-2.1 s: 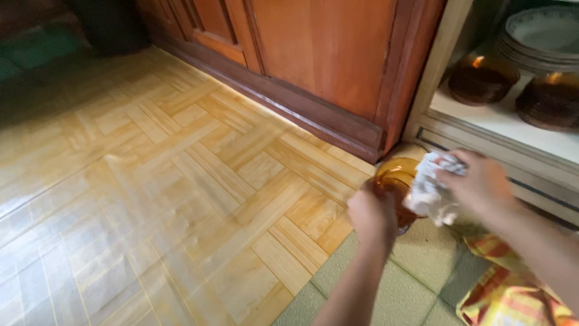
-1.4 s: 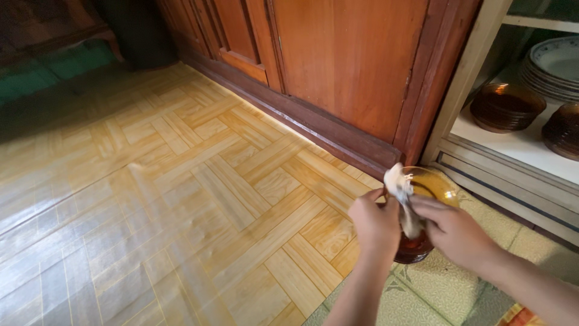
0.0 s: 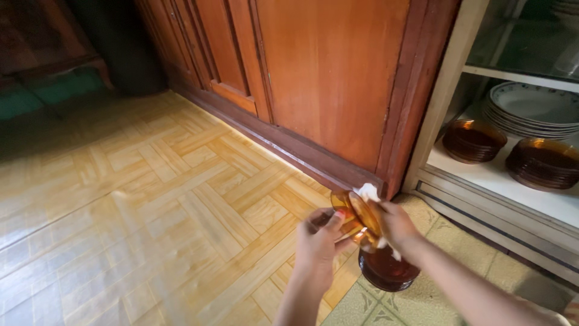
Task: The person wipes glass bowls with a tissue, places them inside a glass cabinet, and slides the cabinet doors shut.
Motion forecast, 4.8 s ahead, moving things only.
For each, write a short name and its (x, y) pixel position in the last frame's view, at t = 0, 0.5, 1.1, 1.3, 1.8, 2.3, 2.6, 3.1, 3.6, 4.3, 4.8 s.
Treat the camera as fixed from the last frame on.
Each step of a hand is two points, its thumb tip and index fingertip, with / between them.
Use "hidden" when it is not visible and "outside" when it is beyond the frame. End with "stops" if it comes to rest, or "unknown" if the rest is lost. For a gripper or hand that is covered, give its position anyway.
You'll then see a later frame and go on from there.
amber glass bowl: (358, 220) (303, 269) (298, 286) stops
amber glass bowl: (389, 263) (389, 263) (389, 263) (377, 249) (328, 244) (326, 231) (345, 236) (509, 226) outside outside (511, 201)
crumpled white tissue: (370, 197) (369, 264) (370, 262) (369, 250) (361, 223) (352, 219) (394, 193) (445, 216) (487, 226) (474, 199) (464, 268)
left hand: (339, 213)/(342, 213) (316, 295)/(316, 292) (316, 310)/(311, 305) (334, 270)/(323, 270) (319, 211)/(349, 217) (311, 202)/(345, 211) (332, 208)/(351, 214) (415, 217)/(444, 229) (445, 220)/(468, 231) (451, 233)/(457, 231) (408, 211)/(419, 218)
right hand: (370, 204)/(364, 216) (370, 283)/(373, 265) (377, 278)/(379, 270) (377, 265)/(378, 256) (349, 231)/(350, 235) (363, 251)/(357, 230) (405, 214)/(405, 205) (454, 251)/(444, 229) (507, 261)/(502, 238) (541, 226)/(506, 219) (492, 229)/(458, 233)

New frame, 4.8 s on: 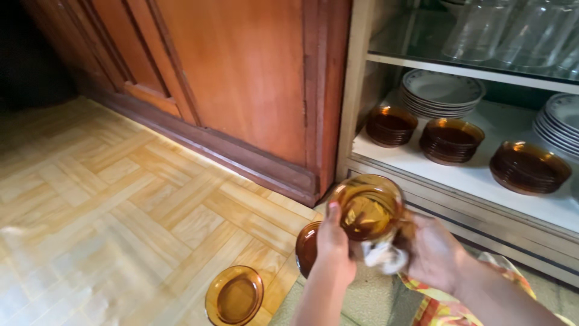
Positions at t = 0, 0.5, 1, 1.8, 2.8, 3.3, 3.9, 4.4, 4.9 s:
amber glass bowl: (365, 208) (337, 213) (296, 220) (225, 262) (234, 281) (235, 285) (237, 294) stops
crumpled white tissue: (382, 251) (361, 187) (286, 224) (278, 257) (279, 287) (282, 289) (271, 285) (269, 291) (280, 277)
left hand: (333, 202)/(345, 206) (308, 216)/(333, 212) (269, 223)/(250, 219) (199, 264)/(199, 262) (207, 275)/(211, 278) (212, 281)/(210, 284) (216, 291)/(210, 294) (219, 297)/(209, 303) (218, 275)/(194, 278)
right hand: (401, 211)/(375, 218) (385, 167)/(358, 158) (310, 198)/(281, 207) (267, 243)/(266, 246) (259, 265)/(268, 270) (260, 267)/(268, 272) (263, 276)/(270, 273) (262, 281)/(270, 279) (262, 251)/(271, 260)

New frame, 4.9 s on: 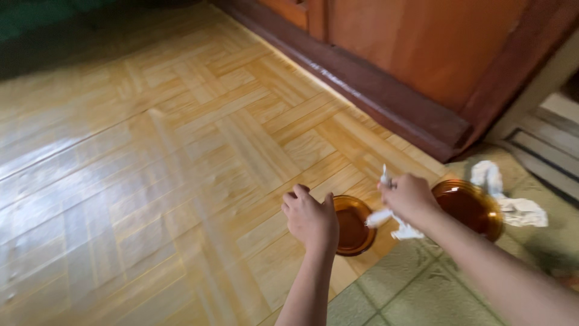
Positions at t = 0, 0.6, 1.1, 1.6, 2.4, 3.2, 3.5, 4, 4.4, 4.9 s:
amber glass bowl: (465, 212) (465, 212) (469, 206) (471, 205) (489, 199) outside outside (528, 169) (556, 166) outside
crumpled white tissue: (394, 220) (516, 161) (499, 208) (507, 196) (543, 176) (568, 167) (572, 132) outside outside outside
crumpled white tissue piece: (507, 199) (507, 199) (494, 190) hidden hidden hidden hidden hidden hidden hidden
left hand: (331, 197)/(308, 193) (435, 197)/(420, 189) (431, 197)/(421, 189) (429, 191)/(423, 191) (446, 180)/(438, 183) (532, 133)/(524, 136) (535, 144)/(524, 141) (465, 153)/(456, 154) (482, 151)/(476, 154) (558, 168)/(545, 169)
right hand: (381, 188)/(387, 201) (523, 177)/(512, 159) (518, 224)/(499, 201) (511, 213)/(513, 197) (556, 193)/(559, 173) outside/(559, 172) outside outside (574, 224)/(552, 194) outside

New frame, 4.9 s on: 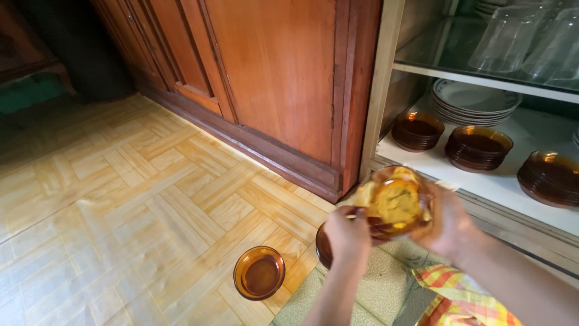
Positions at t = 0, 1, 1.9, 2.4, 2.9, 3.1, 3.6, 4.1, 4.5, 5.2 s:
amber glass bowl: (396, 201) (270, 238) (255, 271) stops
amber glass bowl: (329, 245) (329, 245) (329, 245) (329, 245) (329, 245) (329, 245) (329, 245) (329, 245) (339, 247) (348, 241)
crumpled white tissue: (393, 201) (321, 239) (294, 266) (295, 267) (296, 268) (297, 268) (310, 255) (372, 232) (372, 250) (384, 244)
left hand: (364, 207)/(361, 208) (249, 241)/(246, 246) (238, 274)/(234, 284) (241, 276)/(236, 286) (243, 277)/(239, 286) (244, 279)/(240, 286) (240, 271)/(229, 281) (298, 247)/(298, 239) (315, 243)/(315, 238) (327, 228)/(325, 230)
right hand: (416, 176)/(394, 179) (306, 228)/(309, 238) (285, 264)/(290, 266) (286, 266)/(292, 268) (286, 267)/(295, 268) (287, 268)/(297, 269) (298, 257)/(307, 262) (360, 229)/(372, 231) (362, 246)/(372, 241) (377, 240)/(389, 246)

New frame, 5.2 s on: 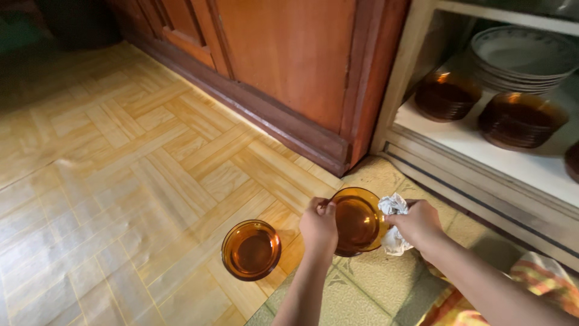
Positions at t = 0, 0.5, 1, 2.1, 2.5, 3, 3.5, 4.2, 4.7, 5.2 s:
amber glass bowl: (356, 219) (391, 220) (378, 211) (385, 205) (397, 199) (381, 194) (387, 191) (246, 223) (240, 228) (197, 238)
crumpled white tissue: (394, 223) (419, 182) (397, 203) (408, 195) (404, 160) (411, 179) (431, 215) (295, 202) (291, 235) (250, 241)
left hand: (333, 203)/(330, 205) (361, 203)/(358, 199) (351, 191)/(351, 189) (370, 188)/(363, 191) (383, 184)/(372, 186) (388, 185)/(378, 190) (343, 180)/(348, 181) (226, 216)/(235, 203) (218, 224)/(229, 220) (178, 241)/(184, 235)
right hand: (387, 219)/(400, 225) (405, 183)/(418, 185) (400, 232)/(378, 202) (409, 206)/(415, 174) (407, 168)/(388, 166) (403, 186)/(391, 160) (429, 162)/(400, 181) (276, 211)/(283, 218) (271, 218)/(273, 226) (252, 244)/(248, 238)

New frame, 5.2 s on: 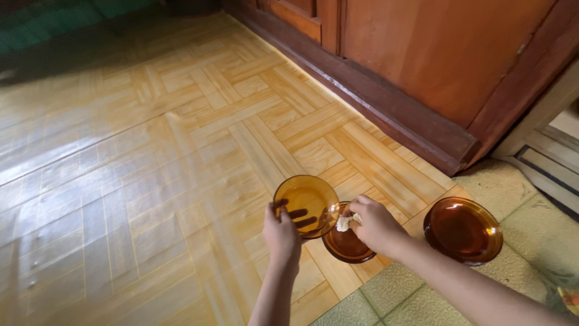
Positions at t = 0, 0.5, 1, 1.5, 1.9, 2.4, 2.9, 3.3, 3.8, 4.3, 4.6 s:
amber glass bowl: (306, 206) (311, 207) (311, 206) (314, 203) (319, 202) (336, 204) (349, 226) (349, 230) (351, 230) (344, 228) (344, 228)
crumpled white tissue: (349, 222) (359, 247) (380, 227) (351, 229) (354, 255) (384, 227) (389, 240) (388, 245) (393, 246) (478, 225) (498, 247)
left hand: (284, 206)/(288, 201) (290, 207)/(293, 201) (290, 208)/(293, 202) (291, 206)/(291, 199) (296, 205)/(298, 199) (314, 202)/(315, 196) (325, 224)/(317, 221) (325, 224)/(319, 225) (328, 221)/(312, 219) (406, 210)/(398, 196) (433, 213)/(428, 208)
right hand: (352, 225)/(347, 218) (352, 236)/(348, 240) (367, 239)/(363, 235) (355, 234)/(354, 226) (358, 251)/(352, 246) (369, 197)/(375, 216) (378, 219)/(383, 225) (377, 225)/(382, 228) (378, 225)/(389, 228) (461, 198)/(469, 207) (489, 223)/(496, 224)

